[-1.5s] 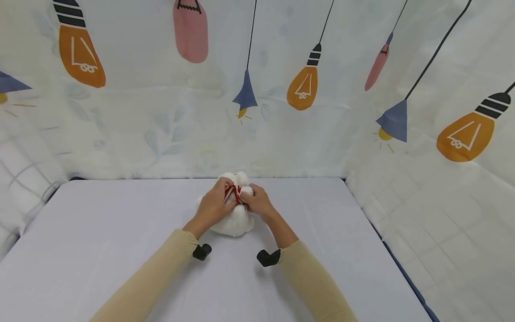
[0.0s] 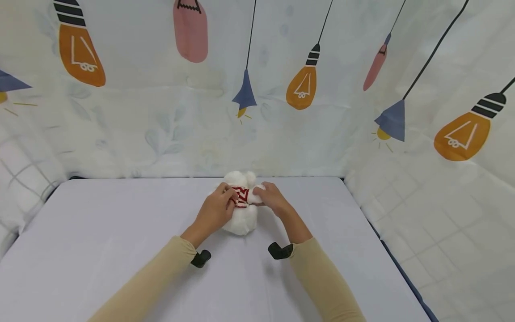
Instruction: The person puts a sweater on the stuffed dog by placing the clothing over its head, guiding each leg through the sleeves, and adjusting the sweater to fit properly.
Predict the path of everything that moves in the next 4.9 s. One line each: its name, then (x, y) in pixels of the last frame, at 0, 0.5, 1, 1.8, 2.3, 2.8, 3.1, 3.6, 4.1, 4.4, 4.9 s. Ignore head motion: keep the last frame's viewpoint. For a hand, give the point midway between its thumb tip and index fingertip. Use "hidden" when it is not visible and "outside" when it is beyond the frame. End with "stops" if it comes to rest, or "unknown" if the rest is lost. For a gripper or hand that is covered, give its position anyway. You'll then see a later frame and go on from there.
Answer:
white stuffed dog: (239, 204) (240, 202) (243, 203) (240, 203) (242, 197) (239, 192) (238, 194) (240, 194) (240, 189) (237, 188) (227, 190)
red and white striped sweater: (239, 197) (242, 197) (244, 197) (240, 198) (242, 197) (239, 198) (239, 197) (241, 202) (239, 203) (236, 201) (225, 199)
left hand: (226, 201) (241, 212) (230, 197) (218, 198) (221, 196) (218, 200) (217, 201) (219, 206) (219, 206) (217, 208) (204, 198)
right hand: (246, 192) (246, 193) (245, 192) (244, 196) (249, 197) (245, 200) (244, 201) (243, 204) (238, 208) (232, 208) (230, 199)

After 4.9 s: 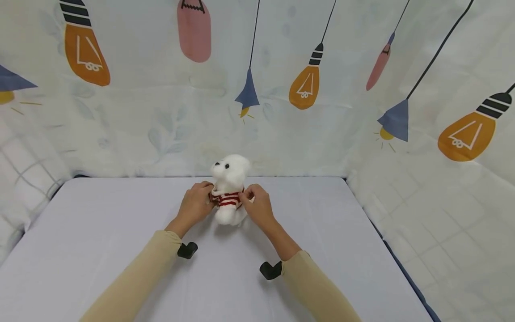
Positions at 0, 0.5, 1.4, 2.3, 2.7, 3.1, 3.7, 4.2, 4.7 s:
white stuffed dog: (229, 190) (223, 190) (228, 190) (237, 192) stops
red and white striped sweater: (228, 199) (223, 198) (226, 197) (235, 196) (237, 197) (240, 196) (240, 202) stops
left hand: (207, 197) (200, 199) (209, 197) (223, 200) (227, 198) (229, 203) (227, 213) (225, 218) (225, 207)
right hand: (232, 198) (220, 190) (227, 195) (235, 194) (235, 191) (236, 191) (235, 198) (237, 193) (231, 205)

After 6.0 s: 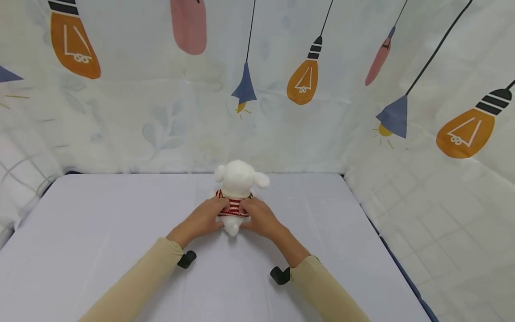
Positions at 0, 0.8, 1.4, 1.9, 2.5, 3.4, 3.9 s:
right hand: (233, 223) (237, 220) (237, 222) (235, 219) (240, 214) (236, 220) (240, 221)

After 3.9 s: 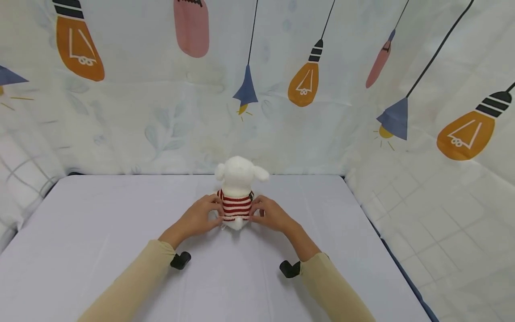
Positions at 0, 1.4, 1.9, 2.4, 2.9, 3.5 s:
white stuffed dog: (237, 192) (237, 191) (233, 191) (235, 192) (239, 188) (243, 175)
red and white striped sweater: (236, 207) (235, 207) (236, 206) (239, 207) (244, 200) (246, 186)
left hand: (213, 222) (212, 196) (213, 204) (218, 214) (221, 216) (215, 216)
right hand: (241, 222) (235, 200) (232, 193) (234, 198) (238, 190) (240, 178)

